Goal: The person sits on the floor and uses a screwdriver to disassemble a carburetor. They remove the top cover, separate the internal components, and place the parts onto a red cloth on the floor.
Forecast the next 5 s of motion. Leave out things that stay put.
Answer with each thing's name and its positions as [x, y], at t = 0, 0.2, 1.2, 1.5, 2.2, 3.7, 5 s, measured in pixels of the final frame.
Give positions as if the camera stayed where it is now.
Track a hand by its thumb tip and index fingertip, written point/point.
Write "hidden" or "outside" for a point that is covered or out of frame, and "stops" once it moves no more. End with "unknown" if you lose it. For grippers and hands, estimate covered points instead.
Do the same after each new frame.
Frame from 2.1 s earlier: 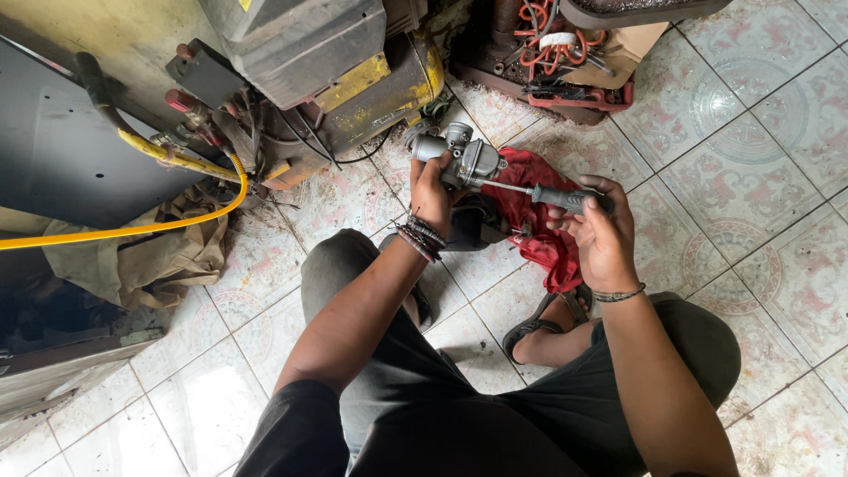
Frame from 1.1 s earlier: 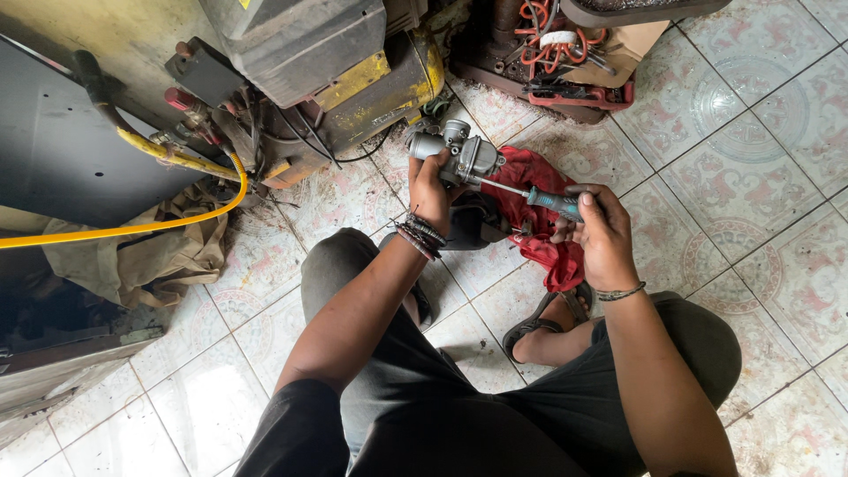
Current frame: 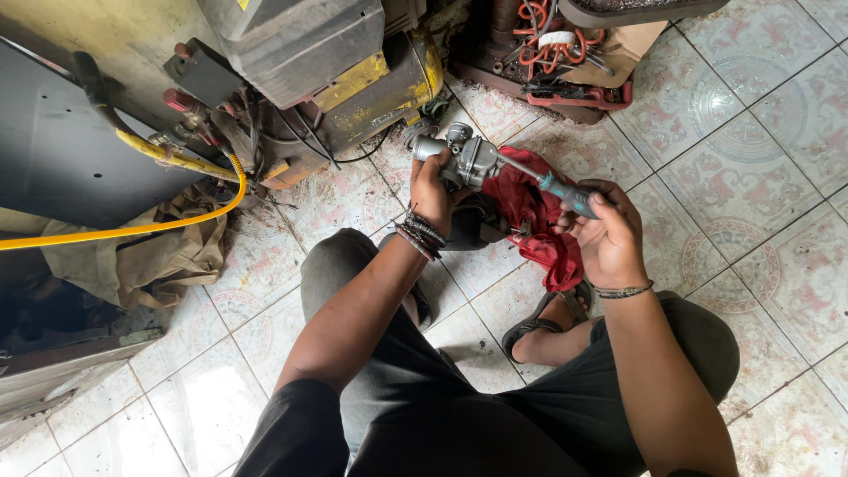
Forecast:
silver carburetor body: [452, 152] [461, 158] [495, 188] [495, 187] [466, 161] [482, 204] [484, 170]
teal-handled screwdriver: [555, 186] [548, 182] [526, 221] [529, 220] [587, 197] [531, 251] [552, 188]
silver carburetor bowl cover: [481, 160] [490, 167] [525, 195] [525, 194] [497, 171] [500, 222] [510, 192]
left hand: [446, 153]/[441, 150] [456, 155]/[452, 152] [502, 184]/[490, 181] [505, 181]/[491, 179] [468, 160]/[459, 155] [492, 206]/[477, 198] [481, 172]/[478, 162]
right hand: [594, 198]/[582, 186] [558, 217]/[564, 190] [525, 219]/[525, 210] [524, 217]/[530, 213] [557, 200]/[561, 199] [518, 252]/[522, 256] [524, 204]/[531, 192]

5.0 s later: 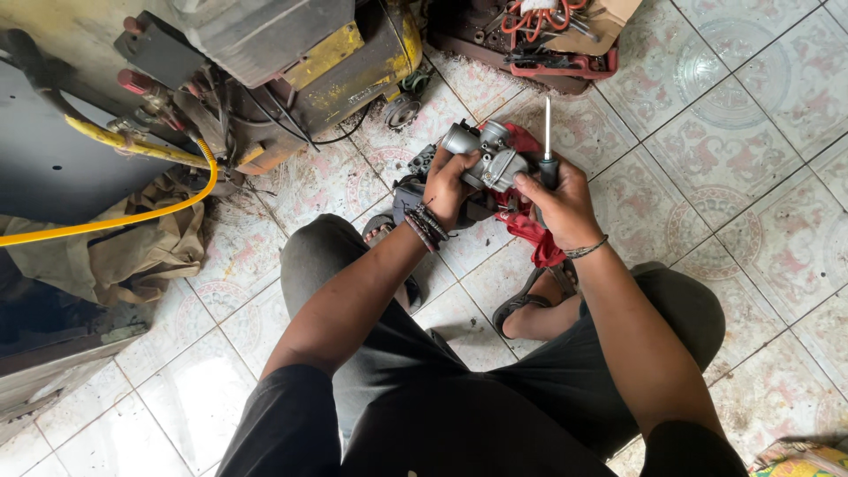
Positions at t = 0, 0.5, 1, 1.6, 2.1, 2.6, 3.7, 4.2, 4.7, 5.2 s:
silver carburetor body: [477, 148] [471, 137] [456, 129] [450, 127] [464, 136] [440, 119] [440, 119] [437, 119] [433, 119] [382, 99]
teal-handled screwdriver: [549, 164] [562, 159] [578, 153] [590, 155] [602, 148] [605, 147] [605, 146] [603, 146] [600, 145] [596, 144]
silver carburetor bowl cover: [505, 170] [520, 162] [528, 163] [550, 182] [560, 164] [561, 159] [559, 158] [557, 159] [553, 157] [550, 157]
left hand: [475, 150]/[470, 139] [458, 139]/[457, 126] [439, 128]/[444, 124] [430, 130]/[433, 122] [451, 145]/[452, 111] [421, 126]/[418, 98] [416, 123]/[414, 106] [417, 122]/[420, 110] [413, 117]/[431, 114] [355, 94]/[384, 84]
right hand: [520, 182]/[527, 169] [532, 165]/[533, 162] [549, 180]/[546, 140] [577, 197]/[553, 144] [590, 186]/[569, 136] [590, 182]/[572, 132] [586, 180]/[572, 134] [583, 179]/[569, 135] [579, 176]/[568, 133] [576, 176]/[564, 134]

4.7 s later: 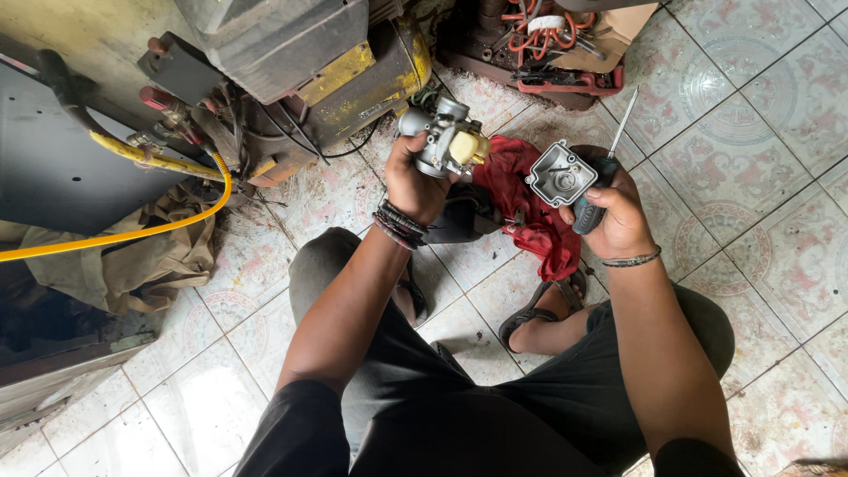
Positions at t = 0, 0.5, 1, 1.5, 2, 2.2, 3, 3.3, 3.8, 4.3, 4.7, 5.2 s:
silver carburetor body: [443, 138] [394, 119] [445, 142] [449, 153] [423, 135] [423, 135] [443, 147] [443, 147] [447, 145] [448, 155] [449, 150] [448, 147]
teal-handled screwdriver: [607, 164] [603, 164] [604, 164] [600, 167] [602, 166] [601, 165] [607, 167] [613, 167] [622, 159] [562, 190] [551, 212] [546, 214]
silver carburetor bowl cover: [560, 176] [557, 176] [556, 177] [550, 180] [553, 180] [552, 179] [560, 186] [568, 189] [580, 176] [534, 198] [528, 215] [520, 216]
left hand: [423, 136]/[440, 133] [368, 115]/[395, 105] [420, 146]/[426, 130] [422, 143]/[434, 133] [402, 131]/[429, 123] [401, 130]/[427, 122] [416, 132]/[434, 133] [418, 134]/[437, 136] [423, 136]/[440, 135] [426, 147]/[439, 148] [432, 147]/[438, 141] [426, 147]/[434, 138]
right hand: [586, 195]/[575, 153] [583, 195]/[570, 153] [582, 196]/[572, 153] [575, 201]/[566, 156] [577, 200]/[568, 154] [575, 199]/[566, 155] [585, 208]/[572, 158] [593, 211]/[575, 154] [613, 196]/[591, 151] [535, 198]/[541, 197] [524, 216]/[537, 213] [520, 213]/[534, 213]

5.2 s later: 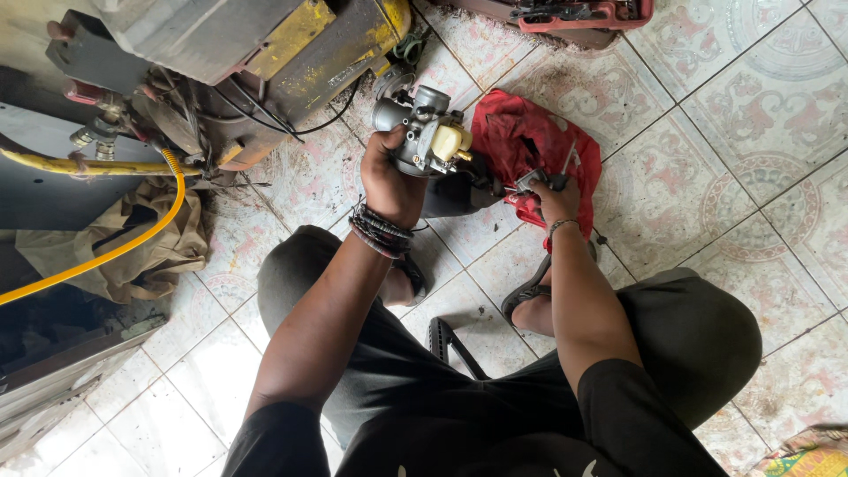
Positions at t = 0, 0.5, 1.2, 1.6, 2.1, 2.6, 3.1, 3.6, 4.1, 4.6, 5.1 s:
silver carburetor body: [428, 133] [401, 135] [402, 135] [403, 132] [431, 125] [475, 152] [485, 153] [481, 154] [448, 150] [445, 167] [438, 173]
teal-handled screwdriver: [560, 179] [471, 185] [470, 180] [473, 186] [560, 125] [572, 181] [562, 173] [584, 176] stops
silver carburetor bowl cover: [530, 182] [455, 196] [452, 182] [454, 185] hidden hidden hidden hidden hidden hidden hidden
left hand: [401, 135]/[411, 122] [375, 139]/[384, 124] [375, 145]/[380, 133] [379, 135]/[383, 127] [406, 126]/[421, 119] [452, 153]/[454, 131] [467, 156]/[460, 132] [455, 152]/[458, 139] [415, 140]/[445, 138] [415, 151]/[439, 149] [409, 157]/[426, 156]
right hand: [530, 179]/[547, 178] [449, 197]/[463, 184] [456, 193]/[471, 176] [464, 198]/[476, 177] [536, 130]/[541, 125] [541, 187]/[542, 183] [537, 177]/[542, 190] [560, 176]/[544, 178] [557, 185]/[544, 180] stops

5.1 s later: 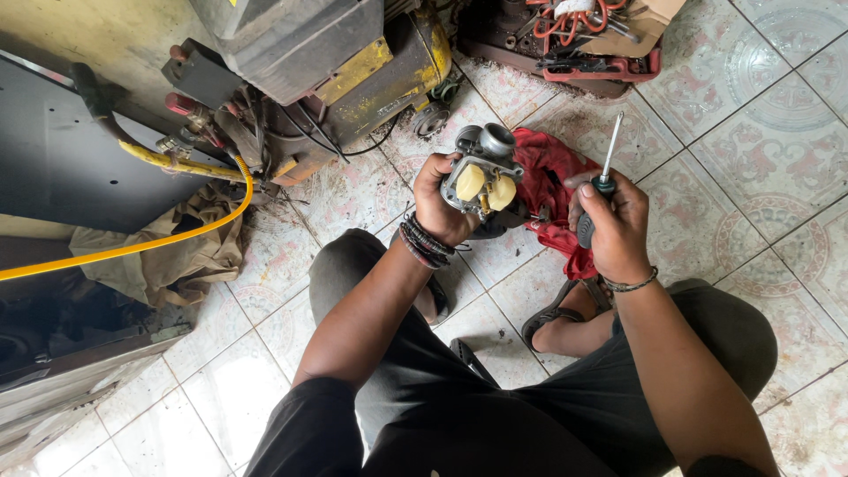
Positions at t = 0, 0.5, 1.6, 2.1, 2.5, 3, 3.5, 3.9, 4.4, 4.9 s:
silver carburetor body: [481, 174] [476, 179] [476, 155] [491, 170] [501, 177] [502, 179] [498, 171] [502, 175] stops
teal-handled screwdriver: [603, 184] [603, 185] [600, 184] [572, 223] [579, 230] [576, 229] [593, 210] [571, 229] [574, 230] [580, 231]
left hand: [458, 159]/[472, 159] [453, 161]/[463, 163] [446, 149]/[458, 147] [464, 160]/[473, 157] [473, 165]/[480, 159] [475, 170]/[485, 158] [476, 169]/[478, 134] [489, 179]/[488, 141] stops
right hand: [582, 187]/[571, 186] [583, 187]/[572, 186] [582, 185]/[569, 185] [546, 235]/[539, 211] [551, 243]/[542, 216] [551, 236]/[546, 209] [573, 218]/[556, 198] [545, 242]/[536, 217] [549, 243]/[539, 227] [553, 237]/[544, 227]

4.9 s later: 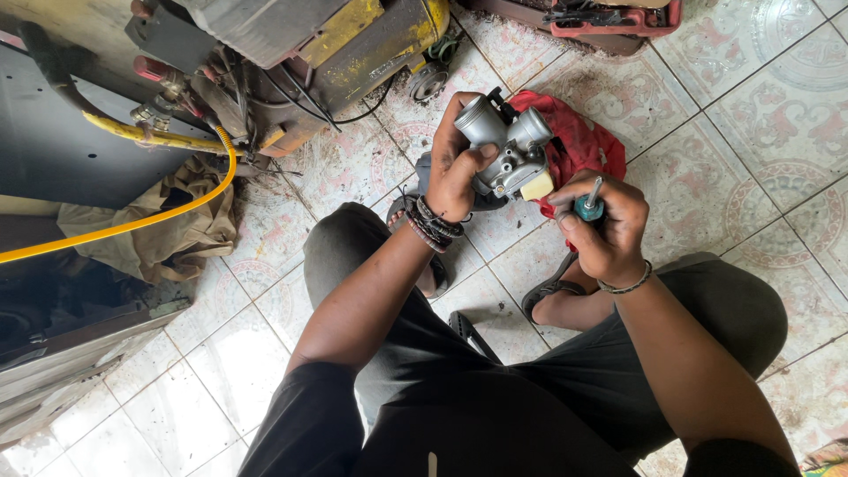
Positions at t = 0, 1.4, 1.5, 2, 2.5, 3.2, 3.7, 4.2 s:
teal-handled screwdriver: [590, 207] [577, 205] [574, 205] [573, 209] [580, 207] [586, 205] [582, 206] [594, 207]
left hand: [490, 154]/[494, 111] [468, 123]/[486, 128] [472, 125]/[488, 131] [476, 124]/[492, 129] [476, 127]/[492, 131] [474, 135]/[483, 126] stops
right hand: [560, 214]/[550, 203] [552, 212]/[552, 175] [547, 212]/[549, 174] [543, 215]/[547, 170] [554, 212]/[559, 166] [558, 209]/[561, 169] [555, 209]/[553, 175] [565, 207]/[560, 184]

